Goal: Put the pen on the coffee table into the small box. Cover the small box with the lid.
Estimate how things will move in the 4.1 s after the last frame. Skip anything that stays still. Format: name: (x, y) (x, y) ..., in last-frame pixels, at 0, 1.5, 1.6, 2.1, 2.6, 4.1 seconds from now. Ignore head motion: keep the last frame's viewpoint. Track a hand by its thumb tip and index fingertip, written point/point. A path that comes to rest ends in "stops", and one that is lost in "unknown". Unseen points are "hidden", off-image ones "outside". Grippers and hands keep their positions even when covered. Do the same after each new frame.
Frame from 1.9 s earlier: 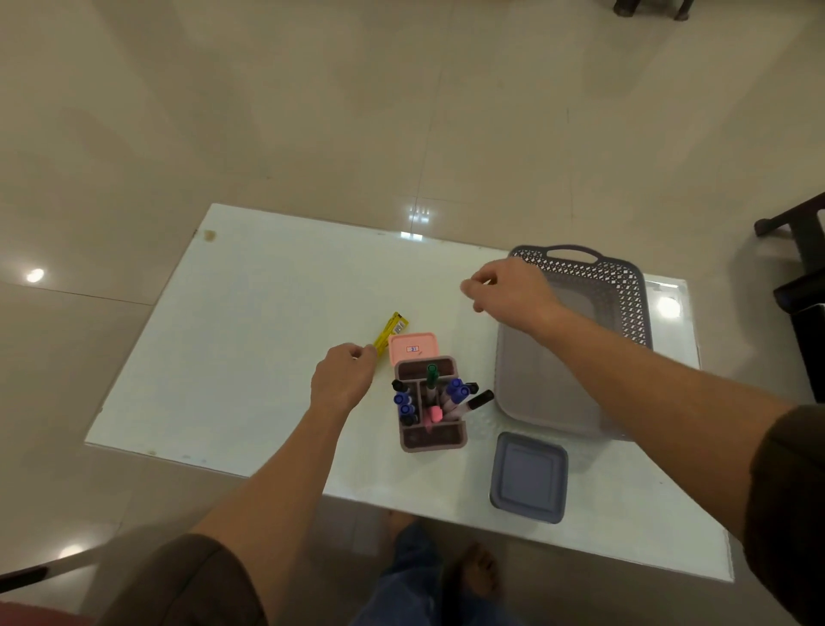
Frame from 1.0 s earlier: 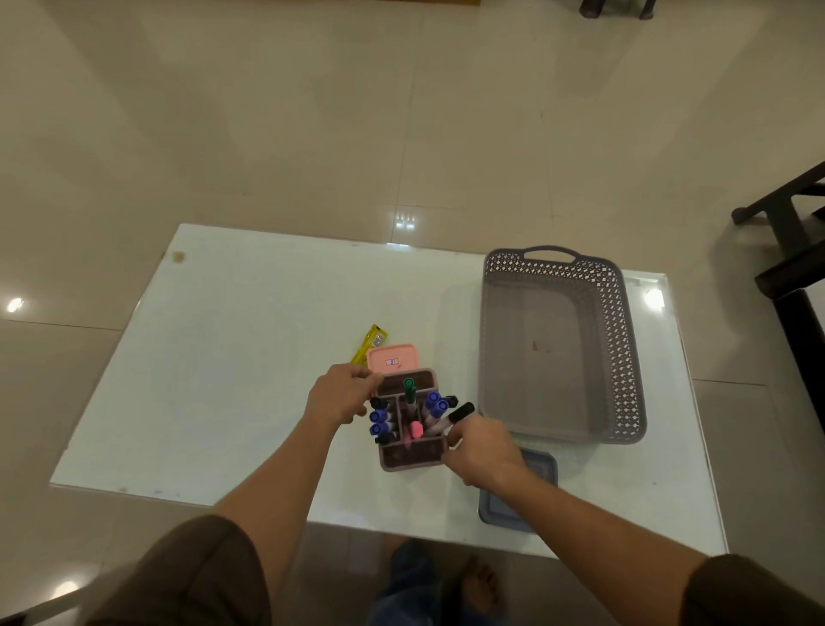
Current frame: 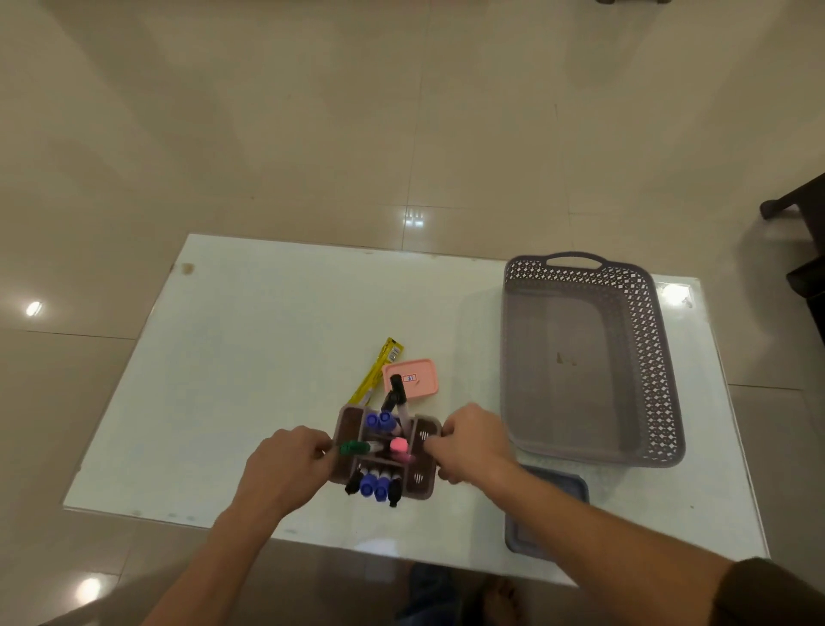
pink pen holder with markers: (385, 453) (425, 297) stops
square blue-gray lid: (547, 512) (547, 512) (547, 512) (547, 512) (489, 515) (314, 330)
clear plastic container: hidden hidden hidden hidden (488, 531) (290, 348)
left hand: (336, 446)/(332, 462) (387, 391)/(377, 372) (401, 415)/(389, 388) (432, 452)/(432, 432) (394, 447)/(397, 433) (297, 298)/(340, 297)
right hand: (440, 446)/(440, 457) (409, 391)/(407, 375) (416, 402)/(412, 386) (577, 566)/(486, 516) (534, 559)/(445, 506) (322, 371)/(292, 286)

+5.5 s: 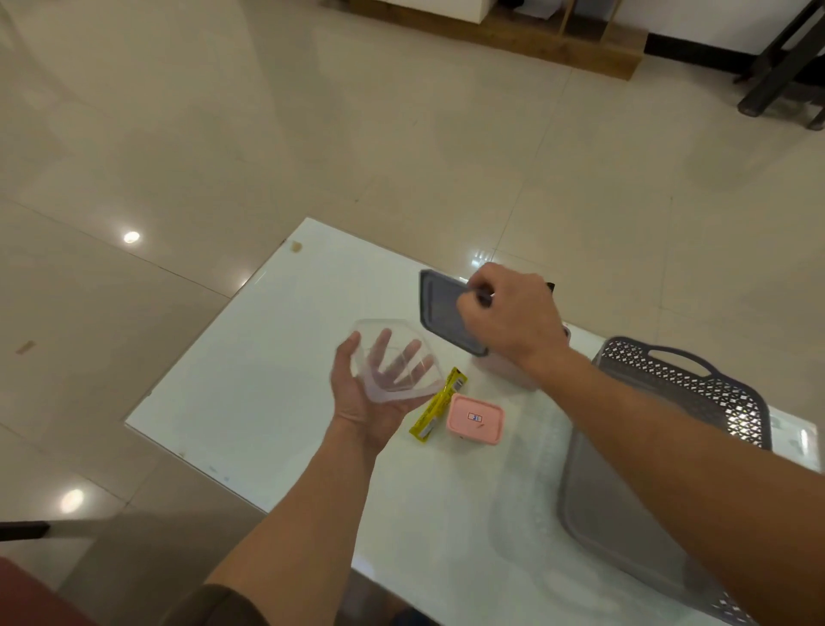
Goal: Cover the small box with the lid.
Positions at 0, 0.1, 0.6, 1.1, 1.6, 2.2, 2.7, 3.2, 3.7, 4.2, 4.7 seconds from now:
square blue-gray lid: (452, 311) (466, 340) (412, 485) (407, 490) (407, 490) (407, 490) (407, 490) (407, 490) (407, 490) (393, 491) (403, 382)
clear plastic container: (397, 360) (369, 365) (378, 360) (380, 365) (385, 353) stops
long yellow packet: (438, 404) (438, 404) (438, 404) (434, 408) (437, 384) (403, 327) (384, 327) (375, 341) (378, 344) (361, 339) (361, 339)
left hand: (369, 336)/(396, 334) (350, 341)/(377, 338) (367, 359)/(374, 358) (372, 358)/(347, 349) (438, 383)/(433, 368) (376, 341)/(374, 332) (362, 334)/(360, 336) (353, 352)/(352, 363) (364, 359)/(361, 372) (356, 359)/(353, 376) (329, 338)/(340, 364)
right hand: (475, 293)/(473, 297) (485, 299)/(484, 313) (410, 446)/(407, 439) (466, 377)/(460, 372) (462, 369)/(456, 367) (442, 316)/(435, 312) (428, 320)/(423, 319) (427, 360)/(425, 363) (433, 350)/(440, 353) (362, 495)/(403, 427) (364, 381)/(405, 331)

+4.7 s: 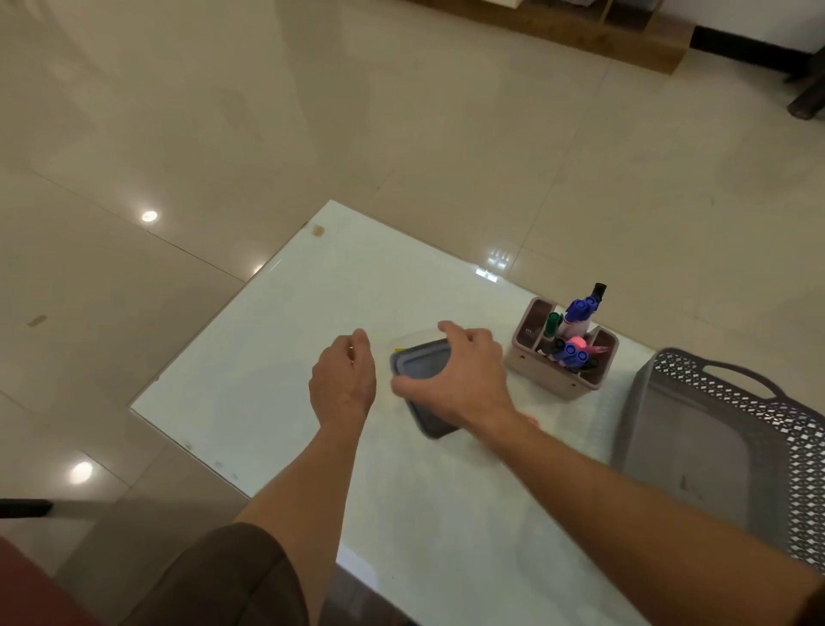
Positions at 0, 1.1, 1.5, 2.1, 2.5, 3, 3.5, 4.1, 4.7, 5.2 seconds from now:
square blue-gray lid: (434, 385) (438, 307) (438, 326) (440, 337) (444, 355) (437, 370) (433, 373) (439, 374) stops
clear plastic container: (419, 348) (419, 348) hidden hidden hidden hidden (433, 385) (438, 386) stops
long yellow packet: (397, 350) (397, 350) (397, 350) hidden hidden hidden (459, 398) (466, 405) stops
left hand: (352, 331)/(362, 359) (419, 328)/(388, 296) (402, 326)/(398, 312) (407, 315)/(403, 316) (403, 339)/(394, 338) (411, 356)/(401, 351) (393, 352)/(400, 374) (420, 360)/(411, 366) (415, 366)/(405, 371) (415, 366)/(407, 369)
right hand: (393, 382)/(438, 328) (474, 322)/(473, 309) (467, 322)/(466, 321) (475, 329)/(465, 339) (483, 345)/(472, 362) (481, 356)/(480, 379) (468, 369)/(471, 392) (461, 380)/(471, 398) (460, 384)/(476, 386) (462, 390)/(479, 387)

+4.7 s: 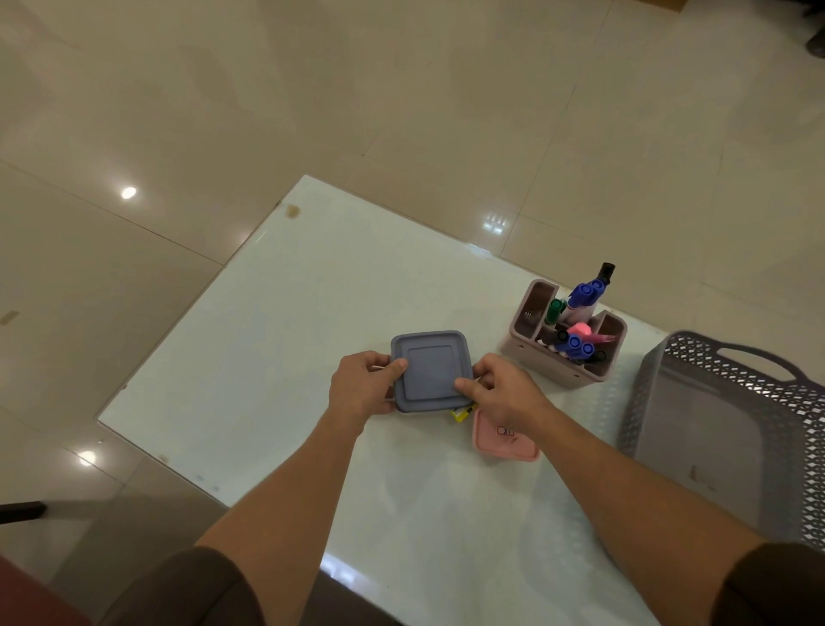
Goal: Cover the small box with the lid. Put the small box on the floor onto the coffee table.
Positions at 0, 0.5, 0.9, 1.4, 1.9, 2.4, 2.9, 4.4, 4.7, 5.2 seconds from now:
square blue-gray lid: (432, 370) (433, 371) (438, 370) (441, 380) (510, 398) (529, 403) stops
clear plastic container: (432, 386) (432, 386) (437, 386) (441, 395) (509, 411) hidden hidden hidden hidden hidden
long yellow packet: (462, 414) (459, 412) (462, 414) (469, 423) (525, 449) (529, 453) (529, 453) (529, 453) hidden hidden
left hand: (404, 362)/(395, 366) (405, 361)/(396, 364) (408, 357)/(402, 362) (409, 371)/(403, 372) (484, 375)/(480, 379) (548, 333)/(526, 343) unknown
right hand: (455, 380)/(472, 380) (456, 385)/(475, 381) (458, 377)/(475, 381) (476, 386)/(479, 399) (545, 420)/(550, 440) (694, 435)/(687, 441) unknown

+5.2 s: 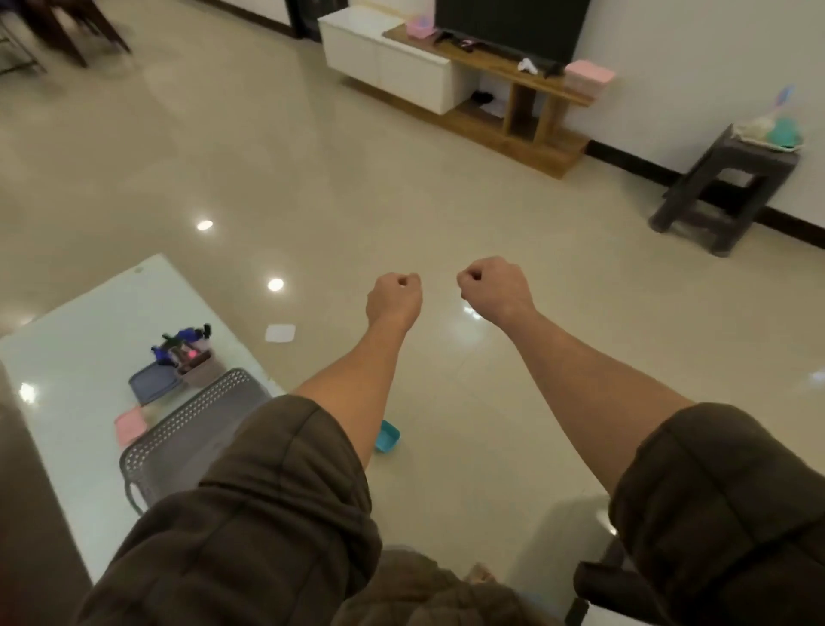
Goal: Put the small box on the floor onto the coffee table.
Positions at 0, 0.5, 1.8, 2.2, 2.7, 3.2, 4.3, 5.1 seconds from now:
teal plastic box: (385, 436) (385, 436) hidden (381, 432) (364, 399) (291, 303) (176, 310) (178, 310)
left hand: (412, 276)/(417, 295) (345, 293)/(348, 303) (366, 402)/(368, 405) (369, 440)/(366, 445) (357, 413)/(362, 410) (273, 307)/(282, 313) (156, 315)/(160, 322) (229, 296)/(233, 298)
right hand: (467, 277)/(463, 291) (383, 275)/(389, 287) (376, 387)/(381, 393) (380, 417)/(387, 416) (368, 386)/(370, 388) (282, 284)/(296, 290) (177, 296)/(189, 298) (234, 279)/(245, 285)

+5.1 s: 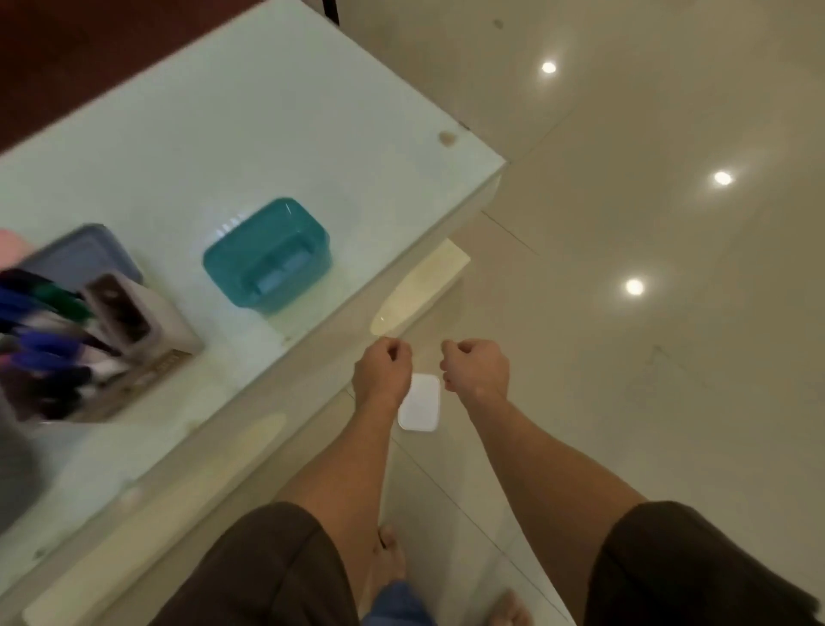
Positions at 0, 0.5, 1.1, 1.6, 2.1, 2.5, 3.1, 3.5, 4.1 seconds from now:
white rectangular lid: (419, 403) (421, 405) (437, 399) (485, 258) (231, 121) (250, 200) (265, 244) (275, 247) (270, 250)
left hand: (401, 345)/(405, 349) (403, 388)/(398, 383) (412, 387)/(416, 379) (426, 214)/(432, 217) (158, 95)/(179, 79) (185, 173)/(220, 154) (198, 224)/(206, 215) (211, 223)/(222, 219) (205, 231)/(210, 230)
right hand: (447, 348)/(443, 370) (443, 405)/(441, 408) (458, 394)/(455, 391) (540, 217)/(530, 223) (260, 155)/(263, 133) (275, 190)/(323, 175) (305, 207)/(306, 224) (312, 211)/(318, 234) (307, 215)/(316, 234)

